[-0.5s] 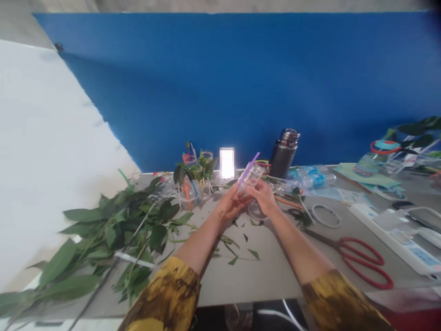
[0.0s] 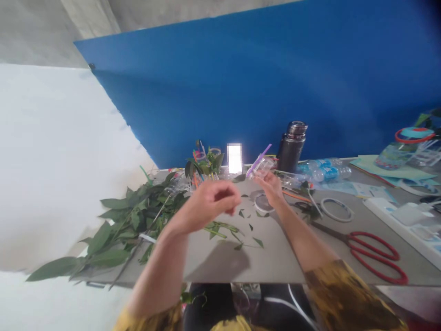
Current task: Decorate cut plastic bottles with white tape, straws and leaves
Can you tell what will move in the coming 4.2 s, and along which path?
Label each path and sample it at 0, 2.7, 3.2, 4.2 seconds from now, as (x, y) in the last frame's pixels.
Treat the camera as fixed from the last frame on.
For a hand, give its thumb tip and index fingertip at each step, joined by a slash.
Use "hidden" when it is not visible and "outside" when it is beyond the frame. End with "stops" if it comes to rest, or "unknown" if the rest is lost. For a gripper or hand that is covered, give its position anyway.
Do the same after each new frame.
clear cut bottle with purple straw: (263, 168) (257, 170) (256, 171) (253, 176)
clear ribbed plastic bottle: (176, 184) (146, 192) (157, 191) (154, 194)
left hand: (242, 198)/(238, 206) (142, 197)/(140, 192) (151, 198)/(156, 189) (180, 190)/(184, 189)
right hand: (254, 176)/(256, 172) (250, 182)/(253, 177) (250, 182)/(253, 178) (250, 186)/(252, 182)

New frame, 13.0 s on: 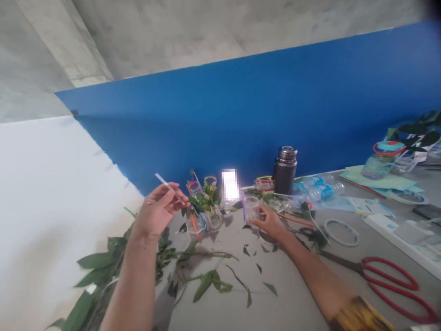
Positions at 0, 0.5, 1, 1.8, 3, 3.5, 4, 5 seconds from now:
clear cut bottle with purple straw: (252, 210) (257, 204) (260, 202) (263, 197) (260, 198) (259, 199) (257, 203) (252, 205)
white straw: (170, 188) (240, 190) (245, 187) (251, 191) (250, 194) (249, 193) (251, 196) hidden
left hand: (177, 189)/(178, 188) (242, 198)/(237, 195) (246, 199)/(242, 189) (246, 198)/(246, 199) (248, 203)/(248, 202) (247, 201)/(249, 199) (246, 202)/(251, 201) (242, 198)/(246, 200)
right hand: (251, 220)/(253, 212) (254, 213)/(254, 206) (256, 210)/(253, 204) (258, 208)/(255, 202) (258, 210)/(255, 201) (257, 211)/(255, 201) (254, 212)/(254, 203) (251, 215)/(252, 207)

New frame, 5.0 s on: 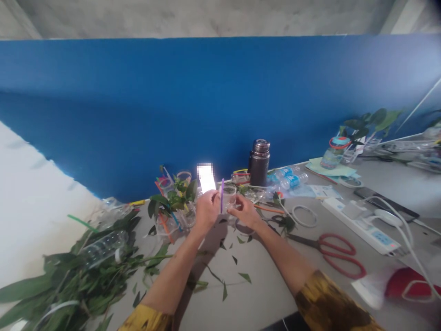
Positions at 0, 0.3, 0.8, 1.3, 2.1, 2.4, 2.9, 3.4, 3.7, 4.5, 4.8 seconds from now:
white straw: (286, 210) (286, 210) (286, 210) (286, 210) (284, 211) (284, 212) (259, 208) (231, 203) stops
left hand: (218, 194)/(223, 195) (219, 195)/(223, 197) (226, 210)/(223, 209) (224, 206)/(230, 211) (223, 208)/(225, 206) (223, 208)/(225, 207) (221, 206)/(225, 206) (225, 207)/(224, 205) (226, 209)/(224, 202) unknown
right hand: (228, 210)/(229, 201) (227, 211)/(229, 203) (228, 206)/(232, 196) (226, 207)/(230, 199) (284, 210)/(286, 204) (287, 214)/(283, 213) (255, 200)/(256, 206) (229, 200)/(231, 194) (228, 201)/(231, 193) (229, 200)/(236, 191) (231, 197)/(235, 191)

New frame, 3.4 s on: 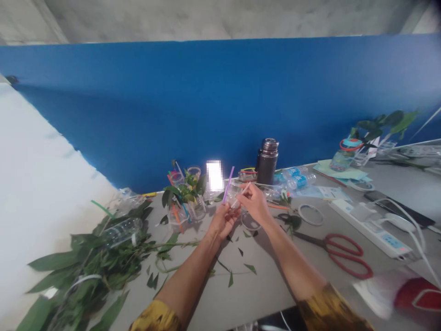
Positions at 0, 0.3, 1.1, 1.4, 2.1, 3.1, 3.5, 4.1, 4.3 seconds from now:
clear cut bottle with purple straw: (233, 195) (234, 196) (236, 197) (236, 198) (238, 199) stops
right hand: (237, 195)/(238, 189) (236, 196)/(238, 189) (237, 194)/(243, 186) (239, 192)/(242, 187) (240, 194)/(245, 198) stops

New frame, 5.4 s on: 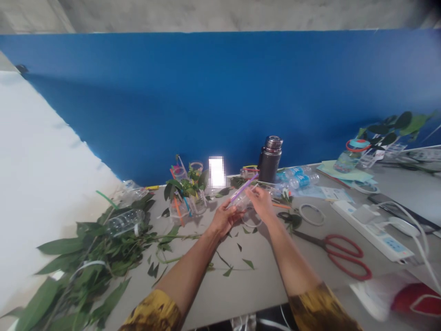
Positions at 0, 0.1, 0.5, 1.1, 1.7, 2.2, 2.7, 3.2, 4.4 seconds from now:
clear cut bottle with purple straw: (243, 198) (242, 198) (242, 198) (242, 198) (244, 197) (237, 202) (232, 207) (233, 205) hidden
left hand: (238, 206)/(238, 198) (238, 206)/(238, 198) (238, 205)/(238, 198) (238, 205)/(238, 198) (235, 203)/(234, 200) (224, 203)/(221, 200) (223, 218)/(222, 204) (229, 212)/(227, 203) unknown
right hand: (245, 189)/(246, 195) (245, 189)/(246, 196) (242, 194)/(245, 196) (242, 194)/(245, 196) (247, 189)/(249, 194) (234, 199)/(237, 202) (226, 207)/(227, 197) (242, 205)/(234, 197) (244, 197)/(240, 197)

